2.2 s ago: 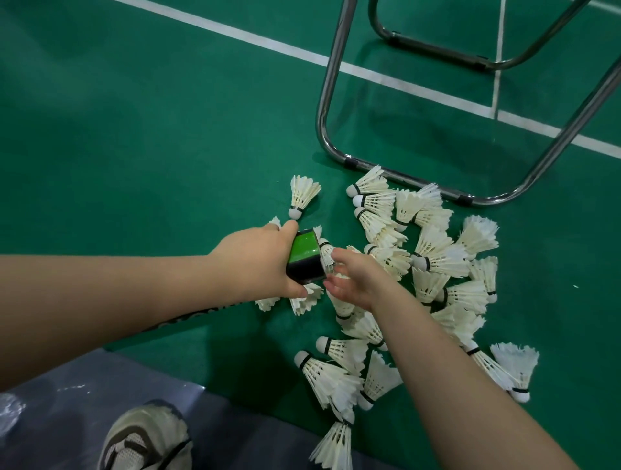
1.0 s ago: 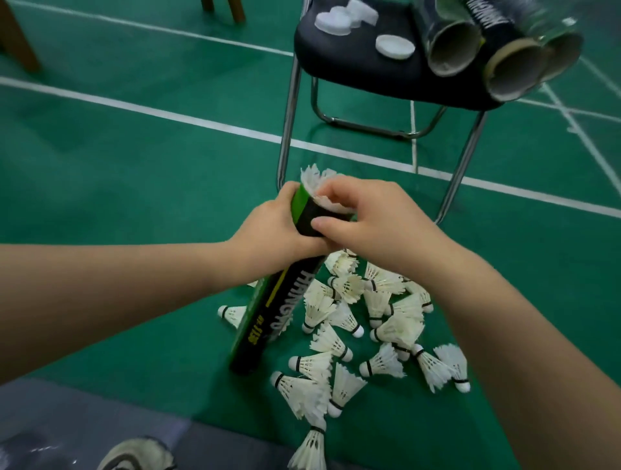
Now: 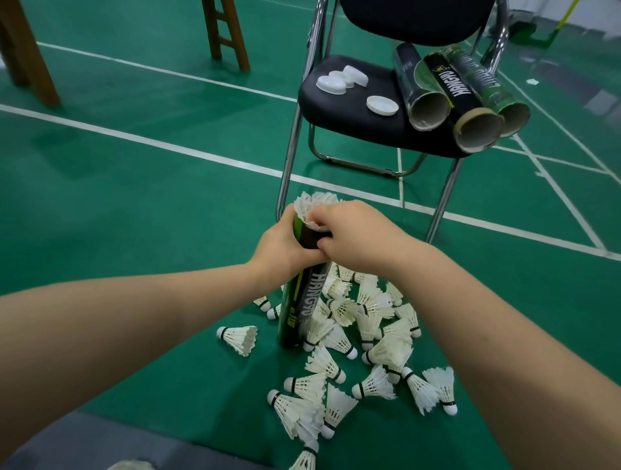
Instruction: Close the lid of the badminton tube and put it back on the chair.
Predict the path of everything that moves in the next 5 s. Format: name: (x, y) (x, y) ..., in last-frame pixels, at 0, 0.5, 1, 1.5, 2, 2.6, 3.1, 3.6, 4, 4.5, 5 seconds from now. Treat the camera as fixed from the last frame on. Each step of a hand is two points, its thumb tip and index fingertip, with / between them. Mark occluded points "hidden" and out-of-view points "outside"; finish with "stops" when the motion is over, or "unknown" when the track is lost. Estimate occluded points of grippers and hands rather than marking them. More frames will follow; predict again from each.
black and green shuttlecock tube: (305, 286) (296, 277) (302, 267) (300, 268) (295, 267) (298, 226) (296, 218) (299, 219) (294, 226) (282, 271) (294, 284)
white plastic tube lid: (331, 85) (331, 85) (331, 85) (331, 85) (331, 85) (331, 85) (331, 85) (323, 93) (326, 116) (296, 201) (308, 221)
left hand: (332, 250)/(313, 214) (326, 242)/(307, 205) (334, 230)/(322, 198) (339, 231)/(319, 195) (337, 230)/(318, 194) (327, 157)/(306, 142) (325, 140)/(297, 140) (328, 145)/(297, 145) (330, 163)/(299, 152) (318, 239)/(288, 199) (335, 255)/(305, 214)
right hand: (323, 234)/(322, 239) (314, 229)/(303, 226) (314, 217)/(309, 208) (319, 227)/(316, 224) (306, 229)/(317, 228) (298, 114)/(310, 138) (318, 99)/(329, 77) (315, 95)/(330, 87) (337, 96)/(329, 95) (301, 174)/(290, 178) (318, 197)/(308, 195)

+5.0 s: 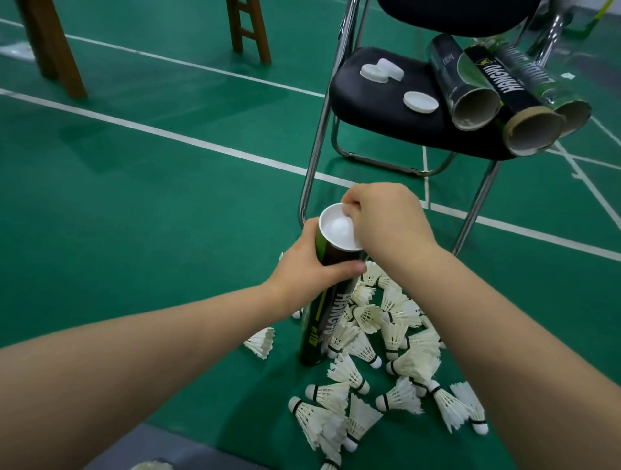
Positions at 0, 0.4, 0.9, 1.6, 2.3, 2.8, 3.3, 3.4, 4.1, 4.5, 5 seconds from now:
black and green shuttlecock tube: (327, 296) (333, 296) (333, 301) (330, 313) (394, 315) outside outside (515, 17) (484, 32) (461, 50) (451, 57)
white plastic tube lid: (342, 227) (346, 229) (345, 229) (343, 241) (467, 191) outside outside (518, 27) (470, 93) (447, 104) (446, 108)
grey and green shuttlecock tube: (461, 81) (461, 81) (461, 81) (461, 81) (461, 81) (461, 81) (461, 81) (461, 81) (476, 73) (485, 68) (490, 39)
left hand: (374, 267)/(339, 219) (331, 207)/(346, 218) (327, 211)/(346, 209) (329, 222)/(346, 217) outside/(481, 49) unknown
right hand: (355, 202)/(343, 198) (344, 205)/(342, 213) (338, 209)/(356, 232) (318, 260)/(327, 255) (417, 238)/(381, 149) outside (510, 11)/outside (488, 39)/outside (461, 104)/(494, 43) (464, 127)/(487, 76) (490, 78)/(509, 36)

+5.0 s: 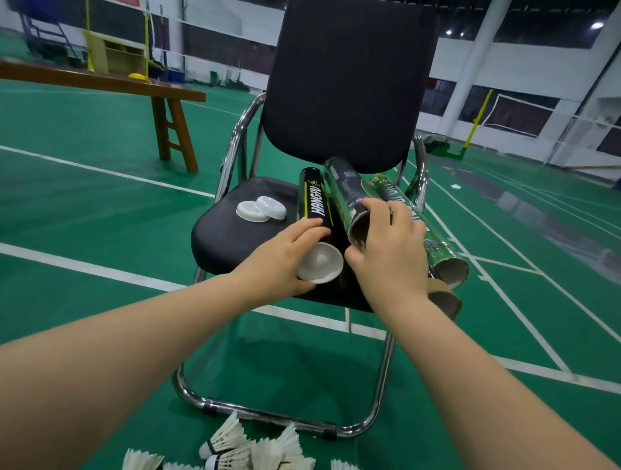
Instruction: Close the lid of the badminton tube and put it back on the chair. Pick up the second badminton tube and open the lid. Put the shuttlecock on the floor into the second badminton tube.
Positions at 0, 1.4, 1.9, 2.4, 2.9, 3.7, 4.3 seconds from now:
black and green shuttlecock tube: (315, 211) hidden (326, 220) stops
white plastic tube lid: (319, 263) hidden hidden (353, 269) stops
grey and green shuttlecock tube: (349, 199) (299, 207) (40, 368) outside outside outside outside
left hand: (316, 281)/(326, 225) (322, 304)/(348, 188) outside/(275, 272) outside outside outside outside
right hand: (356, 239)/(366, 199) (311, 332)/(339, 256) outside/(196, 370) outside outside outside outside

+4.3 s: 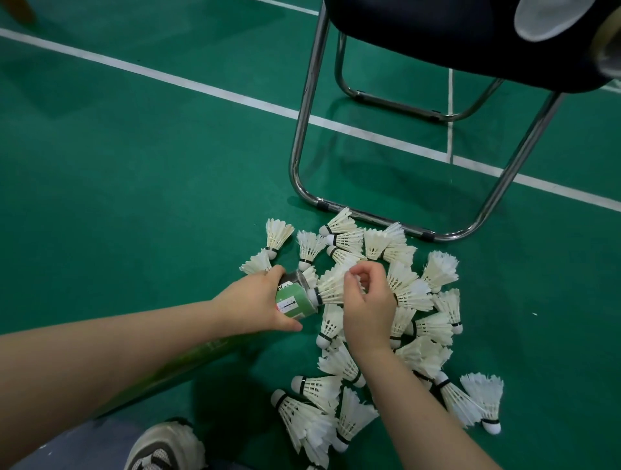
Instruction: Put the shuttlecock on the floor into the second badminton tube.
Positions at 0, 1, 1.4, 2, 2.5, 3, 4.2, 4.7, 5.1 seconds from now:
grey and green shuttlecock tube: (209, 347) (199, 342) (188, 336) (182, 343) (179, 345) (177, 345) (145, 352) (141, 340) (147, 339)
white feather shuttlecock: (336, 283) (336, 283) (336, 283) (336, 283) (319, 276) (329, 277) hidden hidden hidden
white feather shuttlecock: (257, 264) (257, 264) (257, 264) (257, 264) (257, 264) (257, 264) (257, 264) (267, 255) (255, 259)
left hand: (307, 325)/(289, 274) (283, 329)/(275, 274) (273, 317)/(263, 267) (266, 324)/(257, 274) (271, 314)/(257, 266) (271, 314)/(256, 269) (243, 308)/(225, 269) (230, 309)/(214, 272) (238, 306)/(222, 269)
right hand: (347, 272)/(345, 274) (322, 280)/(314, 286) (309, 266)/(308, 268) (276, 270)/(260, 284) (314, 270)/(308, 267) (329, 272)/(334, 272) (261, 264)/(256, 250) (266, 254)/(267, 254) (269, 246)/(265, 254)

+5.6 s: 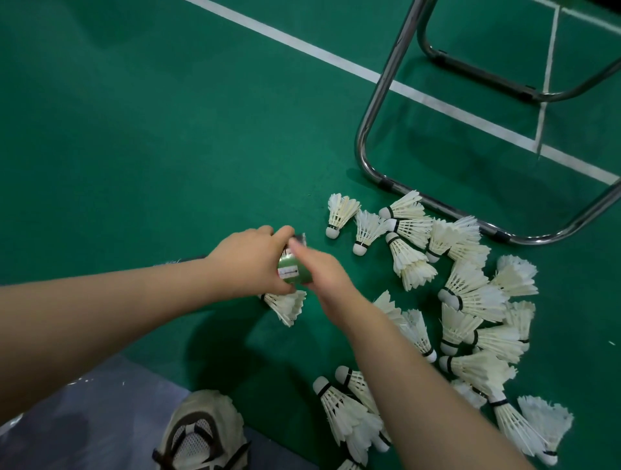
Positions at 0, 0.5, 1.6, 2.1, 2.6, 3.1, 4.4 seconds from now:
grey and green shuttlecock tube: (199, 286) (190, 292) (221, 305) (220, 294) (218, 288) (231, 292) (270, 300)
white feather shuttlecock: (340, 213) (340, 213) (340, 213) (340, 213) (336, 214) (329, 233) hidden
left hand: (295, 285)/(289, 240) (284, 268)/(266, 221) (317, 292)/(305, 245) (312, 267)/(294, 223) (308, 262)/(290, 222) (319, 272)/(302, 231) (361, 296)/(349, 242)
right hand: (283, 242)/(276, 251) (282, 283)/(312, 280) (317, 256)/(307, 270) (355, 211)/(354, 207) (344, 199)/(343, 201) (336, 230)/(327, 244) (425, 267)/(426, 251)

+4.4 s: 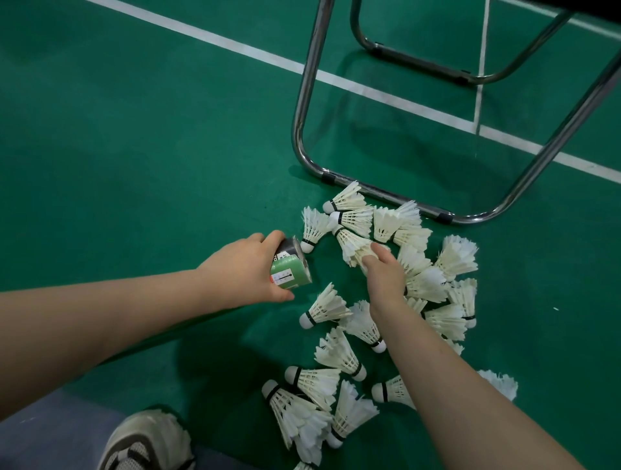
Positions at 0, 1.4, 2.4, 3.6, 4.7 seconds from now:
grey and green shuttlecock tube: (199, 310) (303, 286) (253, 304) (243, 308) (254, 320)
white feather shuttlecock: (446, 320) hidden (413, 263) hidden hidden
nested white feather shuttlecocks: (427, 284) hidden hidden (421, 262) hidden
left hand: (297, 294)/(284, 241) (417, 320)/(412, 254) (385, 287)/(366, 229) (376, 294)/(356, 236) (392, 309)/(374, 247)
right hand: (365, 258)/(368, 241) (402, 289)/(387, 290) (438, 270)/(434, 258) (443, 266)/(445, 261) (431, 250)/(417, 252)

